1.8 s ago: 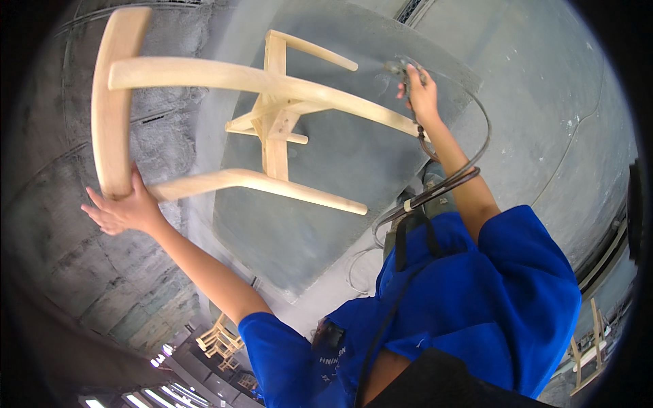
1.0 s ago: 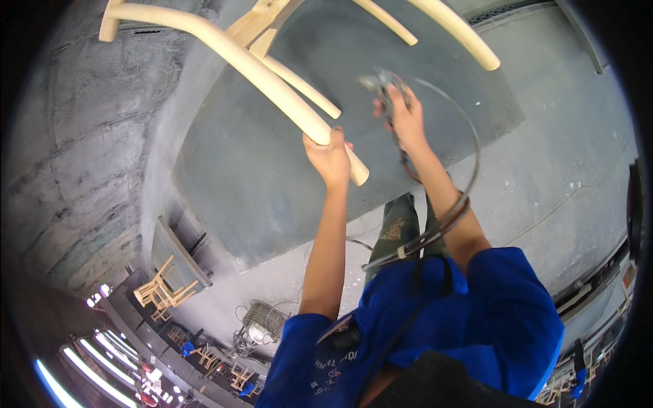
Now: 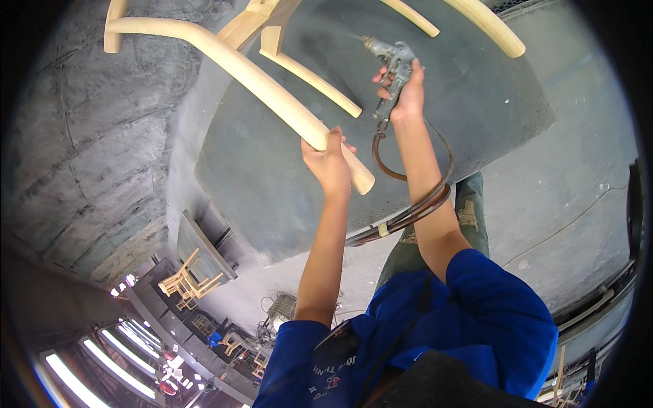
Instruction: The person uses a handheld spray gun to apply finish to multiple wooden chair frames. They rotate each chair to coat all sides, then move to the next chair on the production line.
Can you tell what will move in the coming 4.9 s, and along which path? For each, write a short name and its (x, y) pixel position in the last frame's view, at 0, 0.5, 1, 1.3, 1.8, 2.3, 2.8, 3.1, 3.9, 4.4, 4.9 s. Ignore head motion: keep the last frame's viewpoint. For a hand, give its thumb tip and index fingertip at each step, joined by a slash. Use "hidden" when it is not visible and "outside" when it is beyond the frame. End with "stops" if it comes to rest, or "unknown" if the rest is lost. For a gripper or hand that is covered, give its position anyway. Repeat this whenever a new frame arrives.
wooden chair frame: (255, 22) (254, 21) (261, 18) (259, 19) (287, 20) (311, 31) (314, 33) (324, 26) (339, 25) (325, 33) (325, 33)
metal spray gun: (396, 65) (410, 96) (412, 31) (421, 76) (469, 79) outside (86, 366) hidden hidden (586, 203) (553, 193)
spray gun hose bundle: (413, 214) (444, 271) (437, 200) (456, 247) (475, 317) (462, 384) outside outside outside (483, 339) (469, 340)
left hand: (337, 128)/(322, 123) (340, 134)/(325, 130) (340, 139)/(323, 133) (340, 138)/(324, 133) (373, 153)/(359, 151) (402, 176)/(384, 170) (408, 176)/(388, 168) (410, 176)/(392, 168) (361, 124)/(353, 124) (379, 275)/(376, 266) (347, 317)/(359, 323)
right hand: (418, 63)/(392, 63) (433, 97)/(400, 82) (413, 37)/(412, 22) (418, 88)/(420, 64) (466, 105)/(464, 53) unknown

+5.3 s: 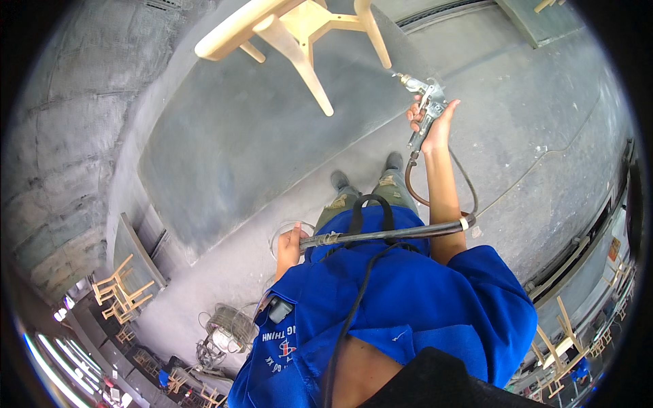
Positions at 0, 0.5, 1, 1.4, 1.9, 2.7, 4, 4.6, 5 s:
wooden chair frame: (304, 22) (304, 22) (304, 22) (304, 22) (304, 22) (291, 59) (280, 56) stops
metal spray gun: (428, 100) (378, 140) (401, 140) (246, 170) (563, 23) (419, 185) (454, 61) (432, 97) (401, 93)
spray gun hose bundle: (403, 234) (365, 231) (353, 258) (323, 303) (347, 290) (389, 256) (404, 210) (409, 200) (401, 230)
left hand: (299, 222)/(309, 240) (266, 237)/(275, 253) (275, 215)/(282, 228) (273, 207)/(284, 221) (287, 203)/(296, 213) (248, 181)/(238, 147) (314, 203)/(319, 210) (315, 212)/(320, 219) (314, 212)/(315, 211)
right hand: (461, 101)/(417, 100) (396, 128)/(373, 138) (449, 152)/(387, 137) (234, 228)/(267, 150) unknown

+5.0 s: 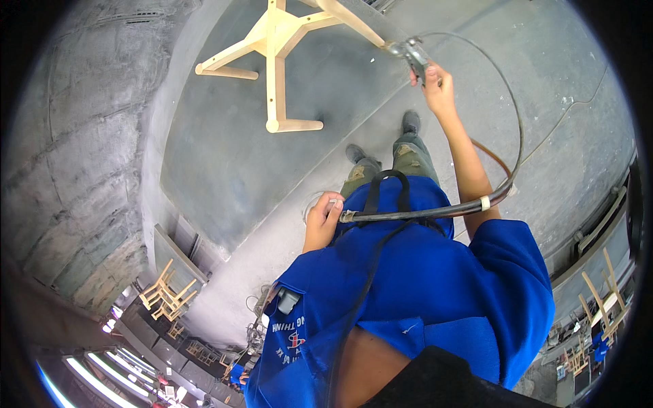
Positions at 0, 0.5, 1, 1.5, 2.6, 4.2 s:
wooden chair frame: (276, 33) (276, 33) (276, 33) (276, 33) (276, 33) (273, 62)
metal spray gun: (414, 57) (353, 144) (361, 145) (313, 103) (351, 84) (428, 143)
spray gun hose bundle: (434, 213) (385, 233) (361, 228) (337, 207) (337, 189) (410, 227)
left hand: (339, 202)/(340, 200) (311, 216)/(316, 216) (293, 229)/(299, 233) (289, 227)/(294, 228) (295, 227)/(295, 220) (275, 134)/(277, 136)
right hand: (425, 65)/(411, 65) (381, 128)/(348, 149) (375, 130)/(357, 145) (329, 90)/(308, 104) (374, 92)/(346, 82) (444, 131)/(423, 139)

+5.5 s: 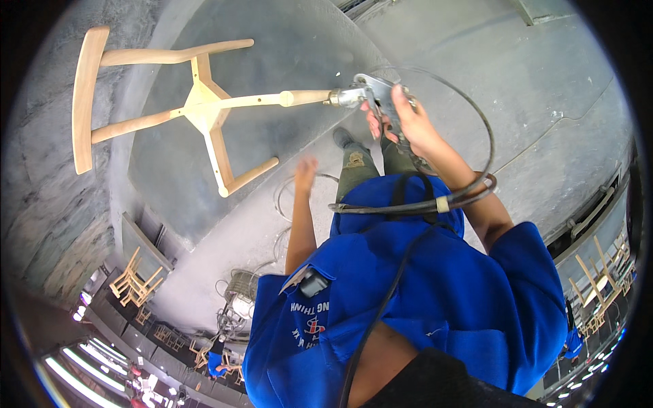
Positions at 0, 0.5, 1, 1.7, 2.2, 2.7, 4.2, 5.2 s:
metal spray gun: (375, 98) (378, 84) (284, 49) (232, 47) (324, 111) (311, 165) (298, 220) (277, 156)
spray gun hose bundle: (423, 207) (401, 179) (338, 171) (310, 200) (339, 253) (357, 258) (316, 293) (275, 255)
left hand: (310, 156)/(312, 160) (310, 216)/(325, 220) (257, 200)/(277, 203) (243, 195)/(262, 197) (254, 216)/(272, 217) (266, 241)/(283, 240) (249, 258)/(263, 263) (236, 246)/(242, 253)
right hand: (395, 83)/(368, 110) (375, 73)/(377, 92) (290, 39)/(281, 55) (246, 27)/(226, 57) (323, 103)/(322, 112) (320, 169)/(318, 159) (297, 223)/(297, 224) (294, 154)/(271, 157)

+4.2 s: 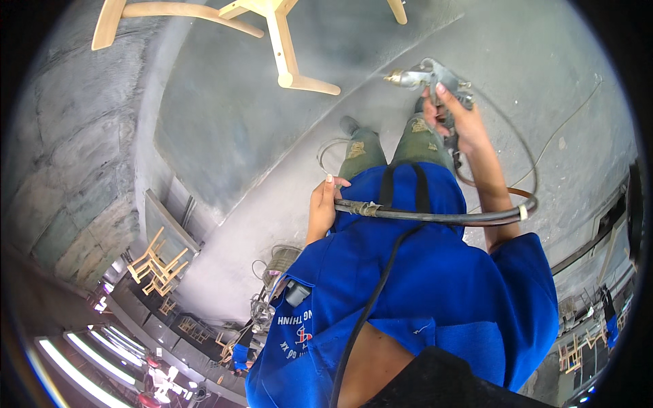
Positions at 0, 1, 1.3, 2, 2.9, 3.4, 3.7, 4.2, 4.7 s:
metal spray gun: (435, 84) (360, 62) (324, 45) (345, 24) (313, 28) (163, 28) (168, 51) (85, 141) hidden
spray gun hose bundle: (449, 218) (367, 176) (354, 145) (349, 127) (358, 182) (313, 175) (293, 158) (227, 216) (227, 180)
left hand: (330, 176)/(347, 190) (298, 176)/(305, 188) (298, 175)/(304, 185) (291, 160)/(298, 170) (266, 160)/(279, 166) (265, 168)/(280, 171) (261, 174)/(277, 175) (248, 163)/(267, 164) (234, 181)/(249, 170)
right hand: (437, 83)/(428, 95) (385, 57)/(351, 64) (344, 35)/(314, 47) (369, 19)/(338, 19) (311, 41)/(311, 19) (174, 32)/(151, 26) (170, 63)/(166, 41) (90, 145)/(78, 136) unknown

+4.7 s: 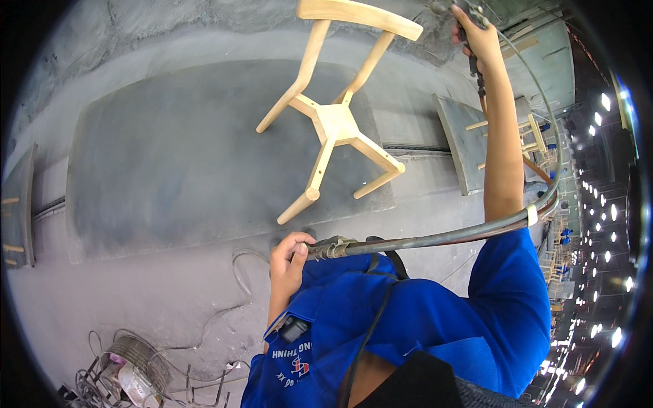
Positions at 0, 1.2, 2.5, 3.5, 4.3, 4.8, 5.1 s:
metal spray gun: (467, 16) (447, 83) (244, 132) (387, 94) (360, 206) (357, 230) (409, 233)
spray gun hose bundle: (449, 238) (460, 227) (264, 283) (316, 265) (340, 294) (286, 334) (282, 332)
left hand: (305, 243)/(311, 243) (341, 246)/(342, 255) (149, 268)/(164, 280) (197, 230)/(210, 244) (238, 226)/(243, 246) (211, 229)/(213, 249) (205, 233)/(209, 253)
right hand: (456, 11)/(461, 25) (465, 85)/(440, 87) (242, 139)/(243, 119) (422, 95)/(381, 82) (361, 204)/(346, 205) (347, 232)/(342, 243) (403, 229)/(400, 229)

